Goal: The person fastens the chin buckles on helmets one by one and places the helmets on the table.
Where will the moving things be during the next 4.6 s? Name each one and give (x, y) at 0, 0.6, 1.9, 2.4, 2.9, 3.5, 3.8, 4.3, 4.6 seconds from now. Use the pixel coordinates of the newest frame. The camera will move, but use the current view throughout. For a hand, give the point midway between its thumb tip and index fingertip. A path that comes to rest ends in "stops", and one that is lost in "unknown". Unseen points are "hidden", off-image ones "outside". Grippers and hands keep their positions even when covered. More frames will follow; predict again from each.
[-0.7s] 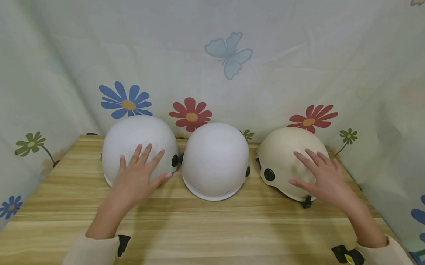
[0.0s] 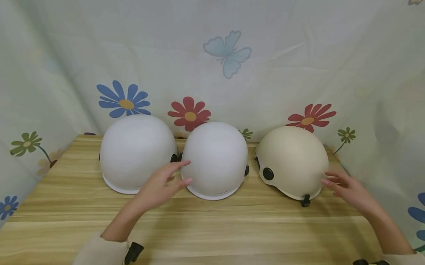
left hand: (188, 170) (213, 177) (254, 174) (261, 173) (267, 174) (267, 176) (267, 175) (266, 171) (263, 170)
right hand: (316, 175) (318, 183) stops

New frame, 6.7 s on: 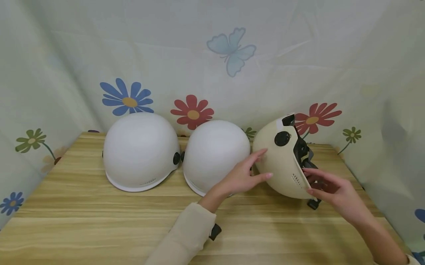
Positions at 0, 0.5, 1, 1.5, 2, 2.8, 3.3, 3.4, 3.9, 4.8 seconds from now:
beige helmet: (284, 158) (292, 159) (294, 164) (295, 167) (296, 168) (296, 169) (297, 170) (297, 170) (298, 174) (298, 175)
left hand: (264, 160) (261, 163) (260, 158) (259, 163) (257, 171) (255, 174) stops
right hand: (299, 178) (293, 183) (291, 191) (292, 192) (316, 178) (328, 169) (327, 167) (326, 167) (331, 157) (329, 167)

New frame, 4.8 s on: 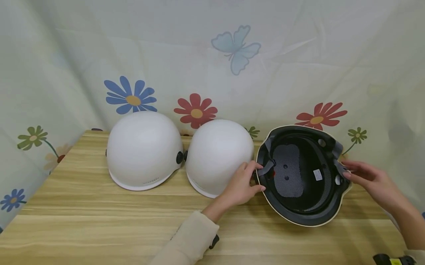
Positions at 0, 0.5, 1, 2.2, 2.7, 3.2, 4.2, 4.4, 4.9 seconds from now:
left hand: (258, 176) (258, 176) (263, 172) (267, 166) (261, 160) (257, 162) (257, 165) stops

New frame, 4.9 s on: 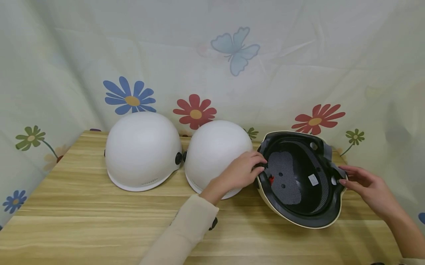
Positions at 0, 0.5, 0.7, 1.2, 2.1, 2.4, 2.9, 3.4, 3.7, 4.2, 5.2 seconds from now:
left hand: (259, 165) (258, 168) (257, 174) (256, 178) (254, 164) (256, 169) (257, 166) (253, 161) (255, 165) stops
right hand: (330, 173) (331, 170) (331, 168) (331, 168) (331, 171) (330, 171) (331, 173) (333, 173) (336, 179) (338, 184) (320, 171)

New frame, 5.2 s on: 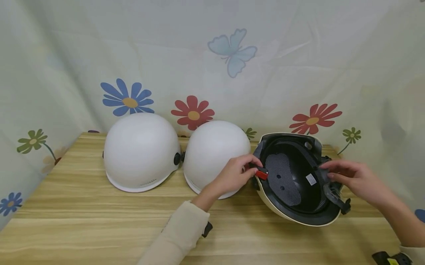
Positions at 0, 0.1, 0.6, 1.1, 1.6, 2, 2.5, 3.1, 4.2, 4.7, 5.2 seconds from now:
left hand: (254, 167) (254, 167) (254, 167) (254, 168) (254, 167) (254, 167) (257, 160) (262, 160) (265, 165) stops
right hand: (317, 169) (316, 171) (318, 169) (339, 182) (334, 199) (337, 191) (326, 166) (295, 170) (285, 172) stops

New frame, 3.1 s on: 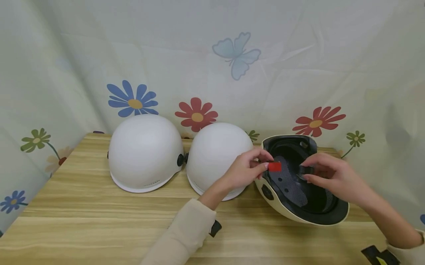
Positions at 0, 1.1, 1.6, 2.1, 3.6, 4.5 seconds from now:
right hand: (298, 172) (288, 174) (288, 174) (286, 174) stops

